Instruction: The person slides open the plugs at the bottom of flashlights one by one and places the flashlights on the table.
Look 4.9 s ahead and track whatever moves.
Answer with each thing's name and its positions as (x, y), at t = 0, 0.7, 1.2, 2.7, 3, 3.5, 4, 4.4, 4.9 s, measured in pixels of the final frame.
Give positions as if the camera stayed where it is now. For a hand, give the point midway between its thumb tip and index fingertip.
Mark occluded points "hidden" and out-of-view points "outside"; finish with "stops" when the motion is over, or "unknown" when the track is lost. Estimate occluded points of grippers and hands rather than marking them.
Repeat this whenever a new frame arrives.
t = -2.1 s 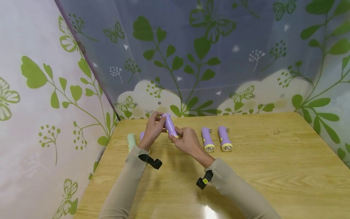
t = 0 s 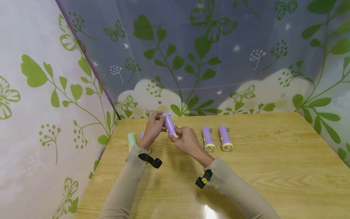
purple flashlight with yellow rim: (170, 126) (170, 126) (169, 126) (167, 127) (168, 128) (169, 133) (169, 137) stops
left hand: (166, 114) (166, 114) (166, 114) (165, 115) (165, 117) (167, 122) (167, 127) stops
right hand: (171, 130) (172, 130) (171, 130) (168, 130) (169, 131) (169, 136) (170, 141) stops

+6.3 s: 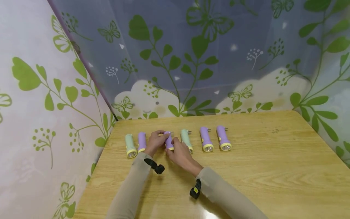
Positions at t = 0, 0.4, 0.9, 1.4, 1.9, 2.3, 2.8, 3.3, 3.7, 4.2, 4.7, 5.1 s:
left hand: (168, 132) (168, 133) (168, 133) (169, 133) (169, 133) (168, 132) (166, 128) (152, 124) (143, 128) (144, 134) stops
right hand: (169, 144) (169, 145) (168, 145) (169, 147) (169, 147) (171, 141) (173, 133) (171, 132) (174, 135) (180, 134) stops

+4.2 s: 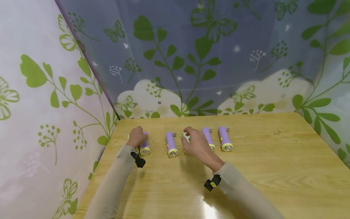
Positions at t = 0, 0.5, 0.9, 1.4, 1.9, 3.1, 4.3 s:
purple flashlight with yellow rim: (144, 144) (146, 144) (146, 144) (147, 144) (148, 143) (153, 134) (167, 131)
left hand: (146, 133) (147, 133) (148, 132) (150, 132) (151, 131) (155, 122) (168, 118)
right hand: (182, 133) (184, 132) (185, 132) (186, 132) (187, 130) (187, 126) (184, 126)

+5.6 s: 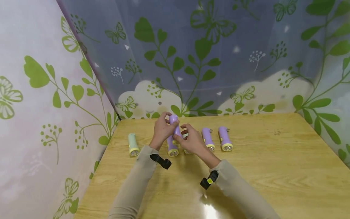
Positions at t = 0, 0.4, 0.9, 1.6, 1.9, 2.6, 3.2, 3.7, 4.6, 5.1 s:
purple flashlight with yellow rim: (175, 128) (175, 126) (176, 126) (174, 127) (173, 127) (172, 129) (171, 129) (168, 128) (159, 131) (157, 137)
left hand: (176, 118) (175, 117) (175, 117) (174, 118) (173, 118) (173, 119) (171, 118) (168, 117) (160, 121) (158, 126)
right hand: (178, 130) (178, 131) (178, 131) (176, 132) (176, 132) (175, 134) (174, 133) (170, 133) (162, 137) (158, 142)

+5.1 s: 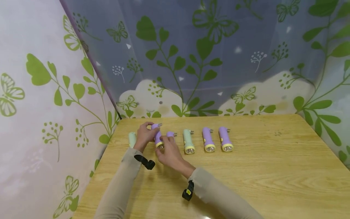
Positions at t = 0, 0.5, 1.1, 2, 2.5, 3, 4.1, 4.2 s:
purple flashlight with yellow rim: (157, 136) (157, 138) (156, 143) (157, 145) stops
left hand: (158, 125) (157, 127) (156, 132) (158, 134) (158, 134) (160, 134) (156, 130) (155, 128)
right hand: (159, 142) (158, 144) (157, 149) (159, 151) (159, 151) (160, 153) (161, 142) (161, 140)

